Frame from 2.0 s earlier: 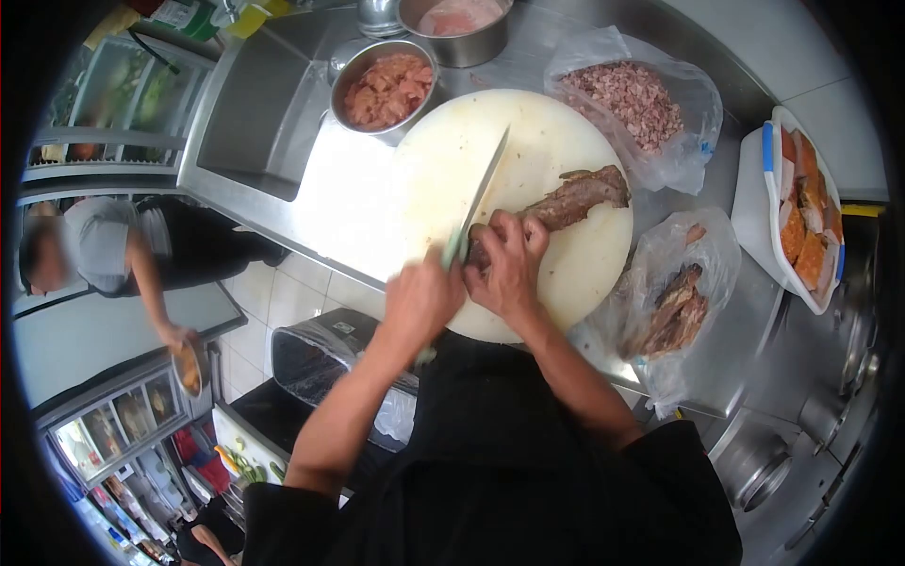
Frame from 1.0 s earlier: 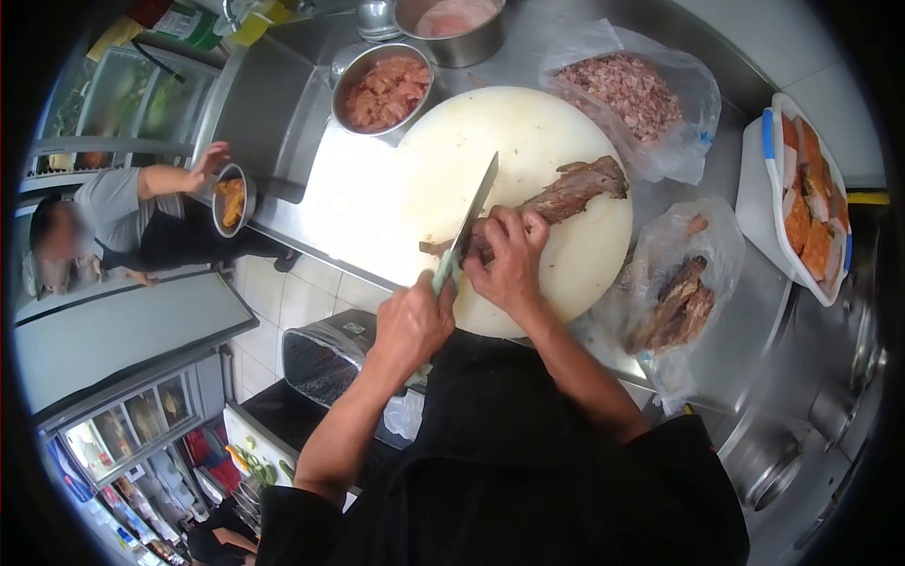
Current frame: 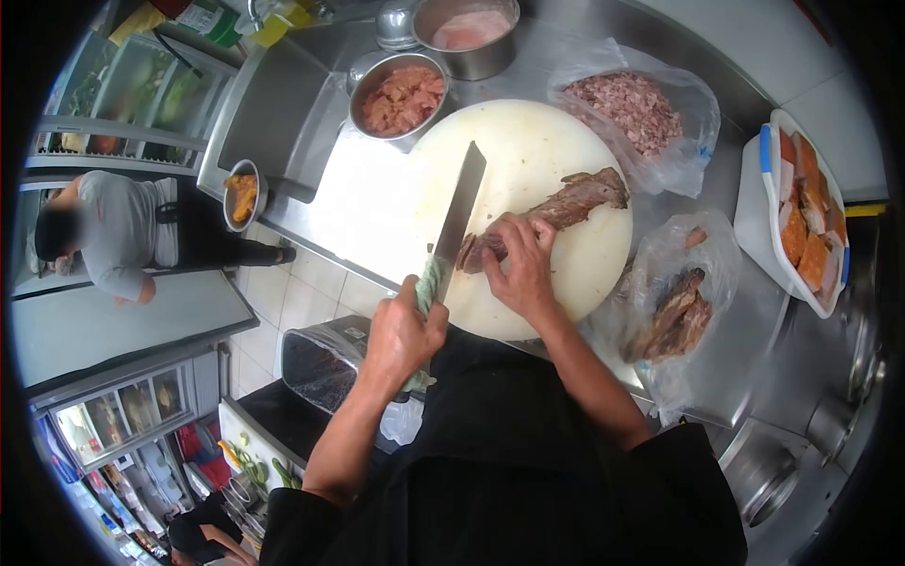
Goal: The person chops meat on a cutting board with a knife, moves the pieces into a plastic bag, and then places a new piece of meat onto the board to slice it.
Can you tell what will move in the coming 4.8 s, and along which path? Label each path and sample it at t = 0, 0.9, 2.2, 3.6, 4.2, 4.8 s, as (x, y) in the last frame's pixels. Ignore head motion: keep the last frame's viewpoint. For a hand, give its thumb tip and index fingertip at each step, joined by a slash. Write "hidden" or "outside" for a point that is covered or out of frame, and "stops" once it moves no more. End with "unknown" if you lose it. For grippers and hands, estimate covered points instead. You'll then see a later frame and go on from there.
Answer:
cleaver with green cloth-wrapped handle: (455, 221) (483, 219) (493, 214) (475, 254) (501, 184) (356, 239)
long piece of cooked brown meat: (552, 214) (556, 211) (563, 206) (567, 201) (566, 201) (550, 212)
left hand: (434, 299)/(421, 293) (461, 284)/(444, 285) (471, 279)/(454, 279) (453, 322)/(438, 324) (488, 234)/(475, 241) (355, 286)/(361, 293)
right hand: (488, 248)/(492, 226) (488, 249)/(489, 227) (497, 240)/(498, 223) (502, 242)/(502, 220) (501, 243)/(501, 221) (481, 248)/(468, 219)

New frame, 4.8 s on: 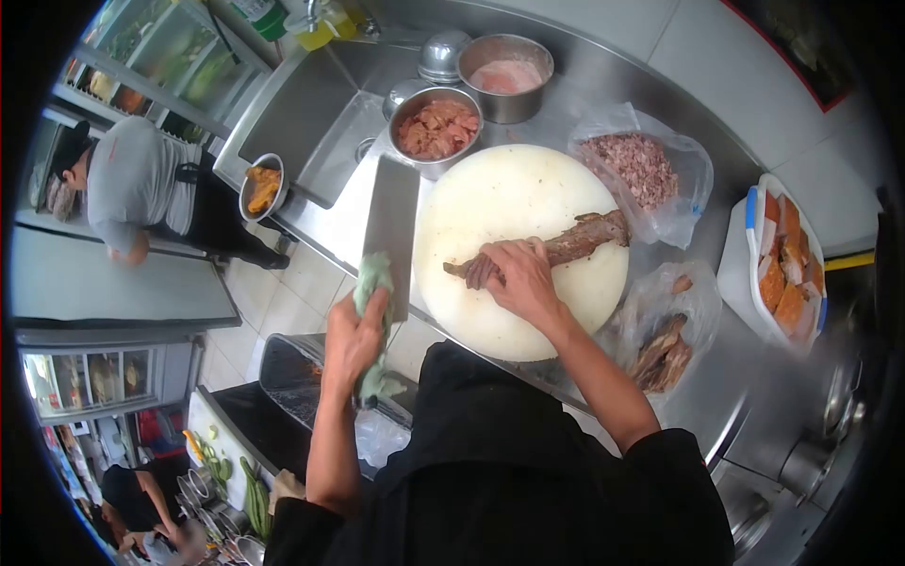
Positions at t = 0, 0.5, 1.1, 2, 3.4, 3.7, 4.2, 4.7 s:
cleaver with green cloth-wrapped handle: (387, 243) (355, 311) (354, 314) (345, 311) (464, 275) (487, 268) (499, 256) (530, 193)
row of pink meat slices: (474, 270) (467, 265) (465, 265) (447, 247) (469, 233) stops
left hand: (381, 286)/(380, 296) (357, 349)/(364, 360) (353, 355)/(360, 363) (344, 353)/(352, 355) (435, 340)/(418, 336) (452, 331)/(435, 328) (463, 316)/(448, 314) (503, 230)/(489, 217)
right hand: (493, 273)/(486, 245) (469, 271)/(465, 238) (471, 267)/(469, 237) (447, 249)/(445, 214) (501, 283)/(507, 260) (497, 283)/(505, 261) (497, 283)/(505, 263) (501, 279)/(511, 257)

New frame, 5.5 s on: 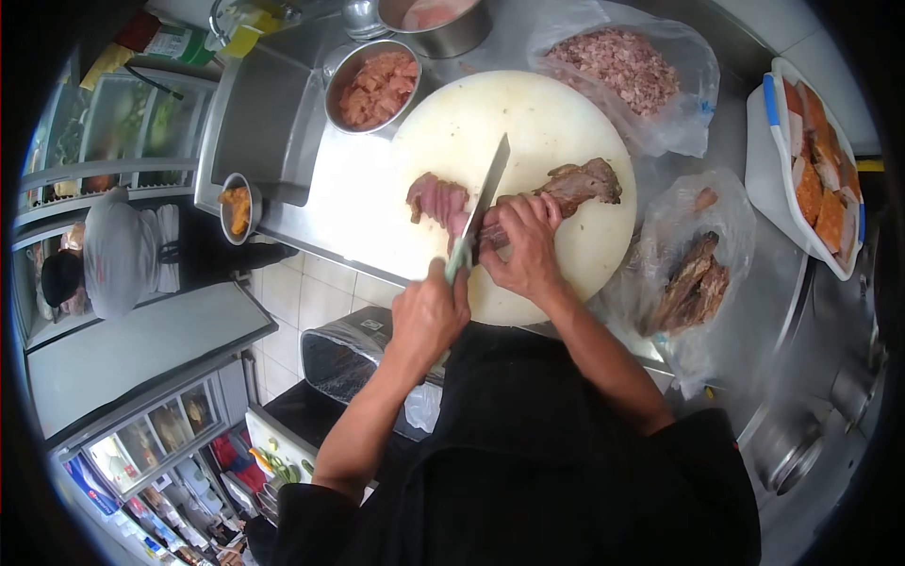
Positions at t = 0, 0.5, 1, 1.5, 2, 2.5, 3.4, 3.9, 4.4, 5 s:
cleaver with green cloth-wrapped handle: (482, 201) (504, 129) (476, 224) (472, 243) (496, 146) (443, 132) (394, 296) (391, 298) (429, 273) (476, 248)
left hand: (460, 274)/(440, 278) (485, 184)/(464, 184) (451, 302)/(435, 308) (453, 315)/(435, 317) (475, 209)/(465, 198) (434, 182)/(432, 186) (399, 358)/(404, 354) (397, 358)/(401, 357) (422, 347)/(408, 347) (449, 325)/(430, 328)
right hand: (485, 241)/(491, 217) (490, 241)/(494, 214) (490, 236)/(493, 214) (492, 237)/(497, 218) (492, 228)/(494, 212) (487, 220)/(496, 203) (461, 232)/(468, 175) (468, 202)/(462, 177) (513, 227)/(507, 201) (514, 232)/(508, 207)

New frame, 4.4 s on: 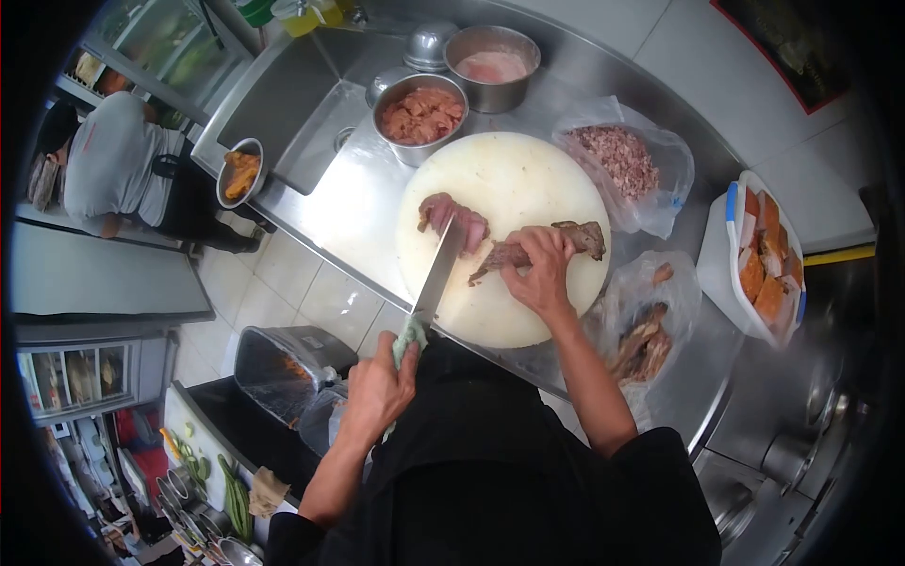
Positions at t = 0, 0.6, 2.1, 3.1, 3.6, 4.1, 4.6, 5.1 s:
cleaver with green cloth-wrapped handle: (436, 277) (483, 265) (512, 212) (500, 247) (536, 196) (523, 222) (522, 223) (551, 170)
left hand: (413, 343)/(395, 343) (446, 325)/(427, 325) (484, 255)/(465, 255) (466, 299)/(447, 296) (510, 238)/(489, 239) (485, 272)/(467, 274) (489, 275)/(471, 271) (525, 201)/(505, 207)

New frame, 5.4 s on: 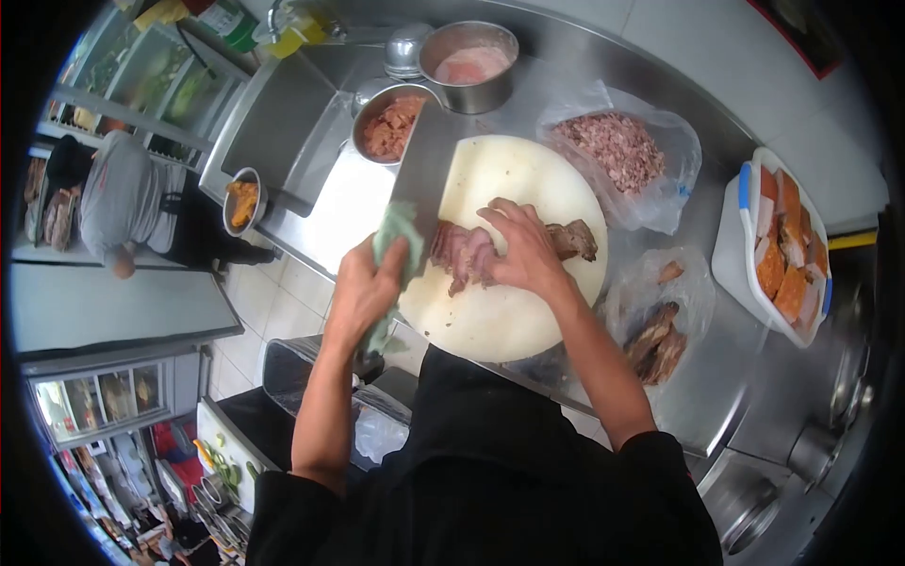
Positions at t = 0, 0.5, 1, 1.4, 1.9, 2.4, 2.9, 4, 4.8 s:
cleaver with green cloth-wrapped handle: (421, 181) (356, 308) (355, 311) (444, 284) (481, 284) (490, 273) (500, 196) (534, 185) (504, 264)
row of pink meat slices: (461, 252) (435, 251) (430, 238) (438, 233) stops
left hand: (402, 238)/(399, 246) (355, 351)/(362, 359) (356, 361)/(360, 362) (419, 350)/(404, 354) (447, 348)/(425, 351) (465, 325)/(447, 324) (477, 248)/(462, 248) (506, 236)/(489, 238) (470, 323)/(451, 324)
right hand: (493, 248)/(485, 212) (474, 257)/(459, 228) (471, 253)/(457, 224) (510, 283)/(505, 257) (510, 281)/(509, 261) (509, 284)/(511, 263) stops

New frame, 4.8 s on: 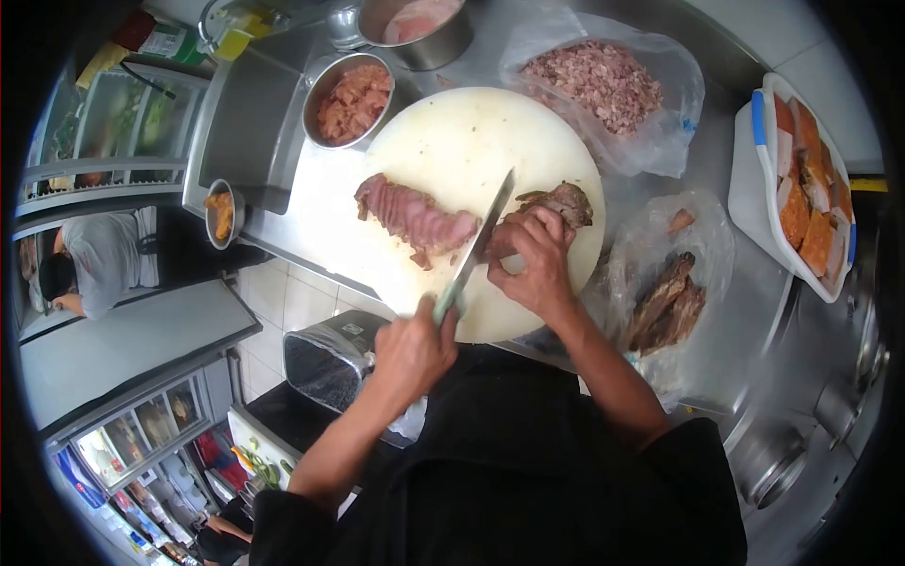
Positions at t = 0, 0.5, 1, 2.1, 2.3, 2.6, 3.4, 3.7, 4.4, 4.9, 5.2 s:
cleaver with green cloth-wrapped handle: (482, 238) (513, 159) (500, 200) (492, 145) (503, 197) (490, 245) (469, 142) (363, 247) (351, 308) (344, 315) (342, 318)
row of pink meat slices: (414, 216) (414, 216) (414, 216) (414, 216) (414, 216) (414, 216) (414, 216) (437, 226) (415, 219) (408, 207) (405, 203)
left hand: (451, 310)/(432, 313) (490, 218)/(469, 221) (463, 276)/(446, 280) (469, 219)/(454, 220) (468, 275)/(449, 272) (458, 318)/(437, 323) (446, 207)/(442, 221) (357, 304)/(363, 300) (359, 364)/(368, 360) (353, 371)/(362, 368) (353, 372)/(362, 370)
right hand: (495, 258)/(498, 234) (498, 260)/(499, 236) (502, 255)/(500, 235) (507, 252)/(508, 234) (506, 253)/(508, 237) (505, 251)/(508, 239) (501, 249)/(506, 236) (478, 226)/(472, 208) (473, 238)/(447, 207) (394, 235)/(407, 181) (391, 223)/(405, 171)

